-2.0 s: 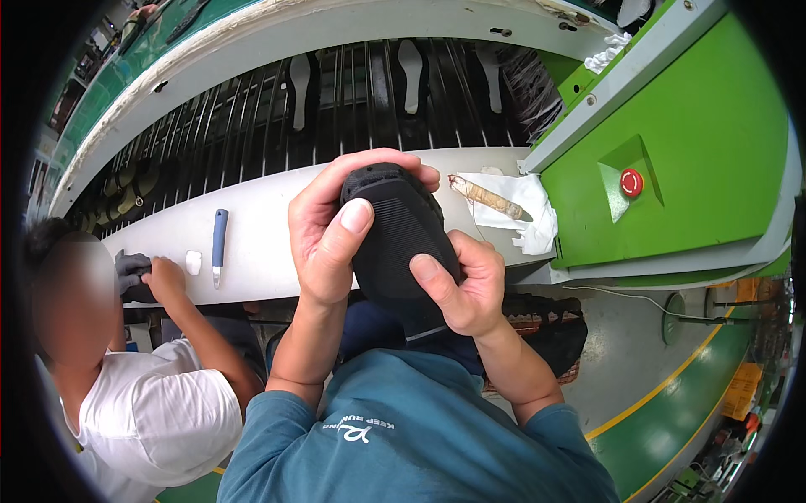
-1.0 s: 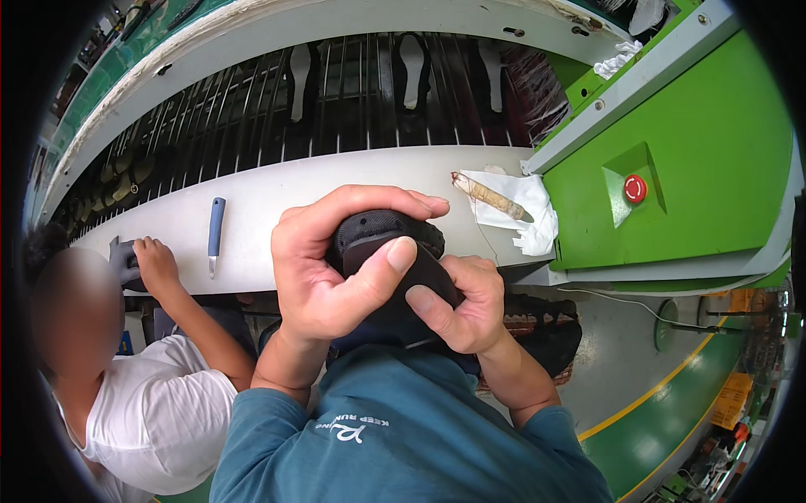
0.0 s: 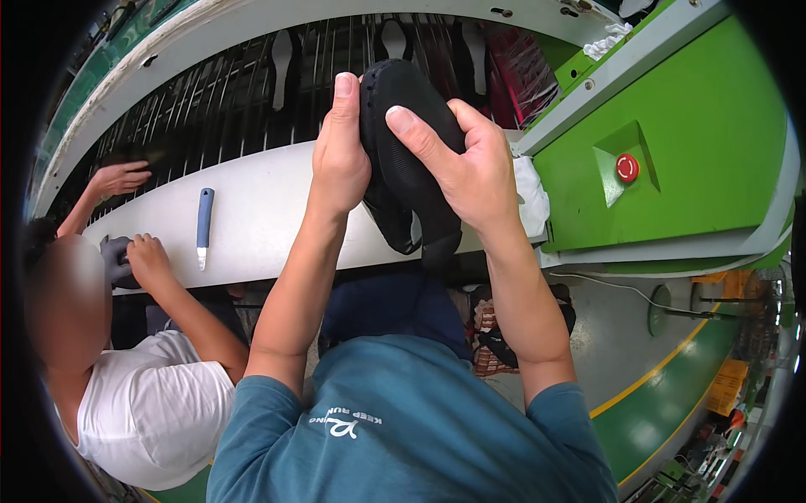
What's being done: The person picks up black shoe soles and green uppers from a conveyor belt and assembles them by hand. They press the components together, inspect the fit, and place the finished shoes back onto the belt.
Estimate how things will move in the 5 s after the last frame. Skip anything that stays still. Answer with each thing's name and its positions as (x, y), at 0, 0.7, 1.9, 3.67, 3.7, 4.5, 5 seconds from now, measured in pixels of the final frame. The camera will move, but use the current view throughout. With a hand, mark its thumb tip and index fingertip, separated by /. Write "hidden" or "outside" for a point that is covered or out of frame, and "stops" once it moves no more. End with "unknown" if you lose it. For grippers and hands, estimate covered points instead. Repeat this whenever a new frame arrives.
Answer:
black shoe sole: (416, 157) (417, 162) (341, 256) (352, 209) (349, 208) (390, 173) (407, 183)
black dotted shoe upper on green last: (384, 189) (390, 200) (340, 216) (363, 170) (356, 169) (364, 183) (367, 171)
left hand: (334, 77)/(409, 85) (389, 116)/(404, 101) (291, 245)/(292, 205) (274, 142)/(304, 135) (252, 138)/(288, 134) (369, 142)/(324, 99) (406, 170)/(356, 95)
right hand: (394, 118)/(417, 141) (392, 151)/(415, 147) (342, 241)/(370, 240) (395, 248)/(416, 201) (397, 256)/(415, 213) (392, 220)/(432, 169) (414, 212)/(447, 196)

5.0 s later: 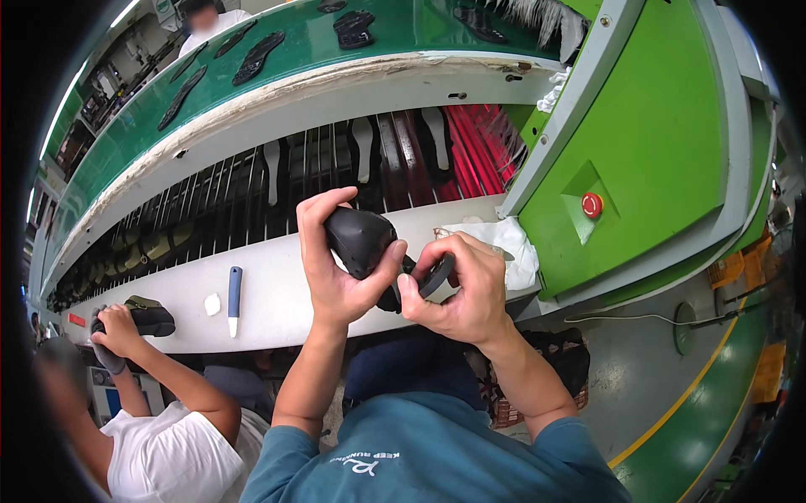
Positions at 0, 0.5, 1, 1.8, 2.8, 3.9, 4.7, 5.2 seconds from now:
black shoe sole: (397, 258) (401, 258) (383, 250) (359, 235) (366, 239) (383, 287) (366, 317) (361, 322)
black dotted shoe upper on green last: (365, 251) (370, 251) (346, 228) (336, 219) (341, 217) (349, 253) (356, 292) (349, 296)
left hand: (397, 247)/(349, 193) (398, 244)/(354, 188) (365, 222)/(329, 180) (282, 201)/(325, 178) (335, 216)/(328, 181) (361, 274)/(330, 206) (325, 319)/(309, 289) (333, 325)/(310, 296)
right hand: (406, 280)/(429, 264) (409, 270)/(433, 273) (373, 281)/(408, 228) (345, 262)/(371, 217) (359, 266)/(379, 219) (376, 261)/(385, 249) (352, 309)/(355, 300) (351, 320)/(353, 301)

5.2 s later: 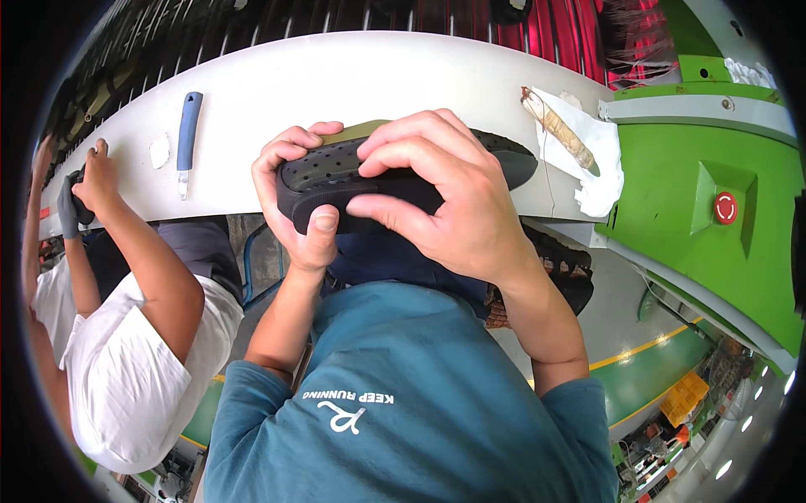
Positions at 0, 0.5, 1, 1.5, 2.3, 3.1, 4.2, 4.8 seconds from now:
black shoe sole: (384, 211) (384, 220) (391, 205) (390, 209) (376, 132) (400, 204) (416, 168) (447, 168)
black dotted shoe upper on green last: (371, 161) (368, 160) (389, 154) (388, 159) (406, 108) (418, 148) (432, 129) (458, 127)
left hand: (333, 215)/(296, 144) (325, 199)/(295, 147) (321, 179)/(293, 137) (366, 188)/(292, 150) (427, 211)/(344, 138) (380, 214)/(359, 163) (405, 156)/(385, 132) (409, 168)/(387, 158)
right hand: (366, 204)/(379, 175) (364, 198)/(381, 126) (432, 197)/(460, 172) (431, 190)/(452, 159) (433, 169)/(453, 126) (426, 195)/(459, 167) (441, 157)/(468, 148) (484, 171)/(518, 137)

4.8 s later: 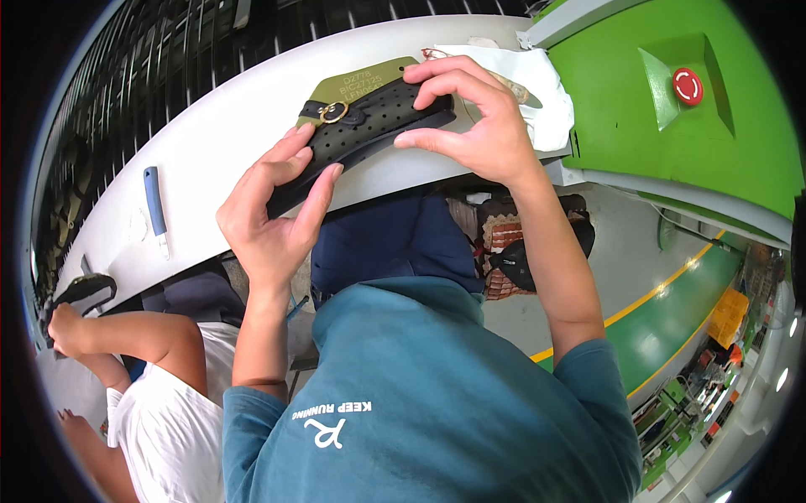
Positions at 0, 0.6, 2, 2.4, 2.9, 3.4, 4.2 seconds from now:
black shoe sole: (363, 153) (348, 147) (265, 290) (272, 298) hidden hidden hidden
black dotted shoe upper on green last: (359, 113) (349, 104) (267, 159) (250, 150) hidden hidden hidden
left hand: (328, 167)/(303, 166) (283, 133)/(278, 151) (343, 274)/(245, 54) (368, 245)/(207, 74) unknown
right hand: (405, 143)/(422, 98) (386, 120)/(399, 67) (89, 207)/(157, 46) (200, 260)/outside (406, 116)/(411, 78) (394, 126)/(399, 101) (519, 10)/outside

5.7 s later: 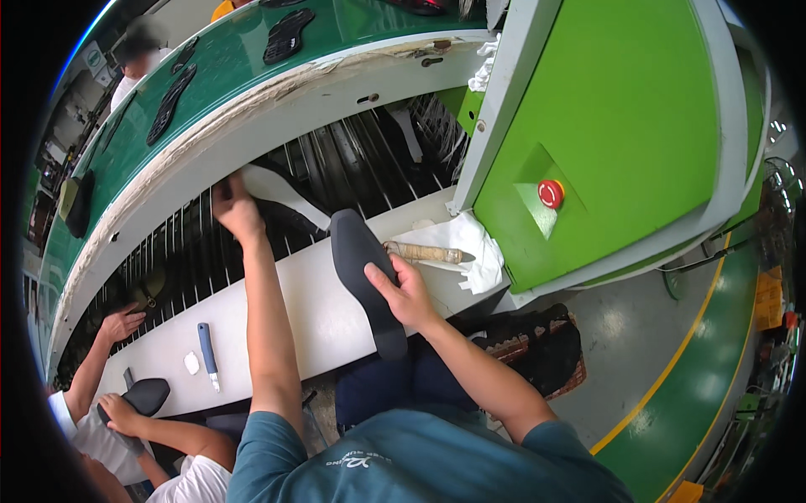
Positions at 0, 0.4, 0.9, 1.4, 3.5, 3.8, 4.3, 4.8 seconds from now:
black shoe sole: (368, 279) (379, 276) (393, 317) (333, 359) (331, 354) (334, 362) (332, 378) (327, 342)
black dotted shoe upper on green last: (280, 195) (279, 301) (308, 333) (291, 312) (299, 310) (300, 316) (292, 345) (290, 318)
left hand: (231, 167)/(232, 162) (215, 267)/(227, 260) (294, 320)/(292, 275) (279, 317)/(292, 273) (281, 338)/(299, 277) (283, 349)/(301, 290) (303, 353)/(298, 317) (244, 304)/(303, 258)
right hand: (369, 268)/(365, 268) (383, 261)/(376, 256) (411, 331)/(402, 317) (357, 359)/(362, 358) (355, 356)/(369, 363) (357, 362)/(374, 367) (353, 381)/(367, 380) (334, 339)/(344, 324)

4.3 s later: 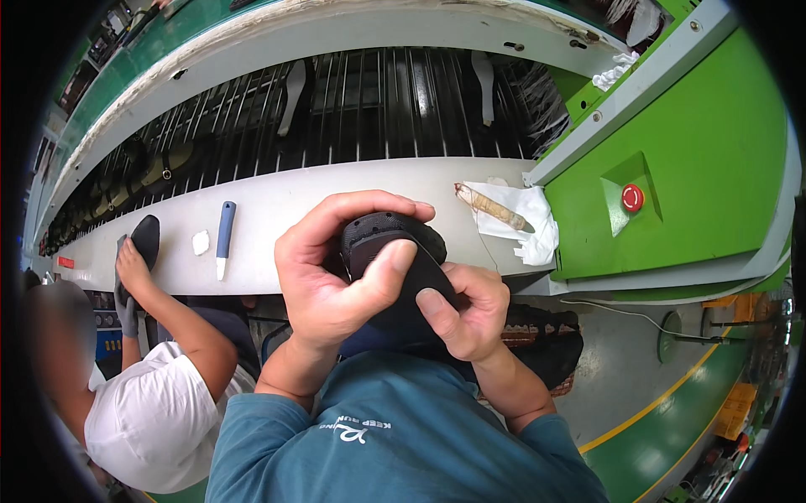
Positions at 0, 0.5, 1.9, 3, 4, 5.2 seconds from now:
black shoe sole: (403, 287) (414, 245) (462, 188) (353, 292) (358, 301) (413, 292)
black dotted shoe upper on green last: (382, 233) (383, 206) (419, 219) (355, 251) (377, 255) (391, 268)
left hand: (397, 244)/(405, 204) (347, 167)/(421, 151) (408, 96)/(454, 128) (305, 284)/(322, 233) (334, 305)/(328, 266) (412, 320)/(422, 239)
right hand: (416, 298)/(425, 303) (423, 243)/(428, 236) (446, 128)/(462, 152) (371, 274)/(390, 266) (373, 293)/(413, 281) (420, 279)/(402, 216)

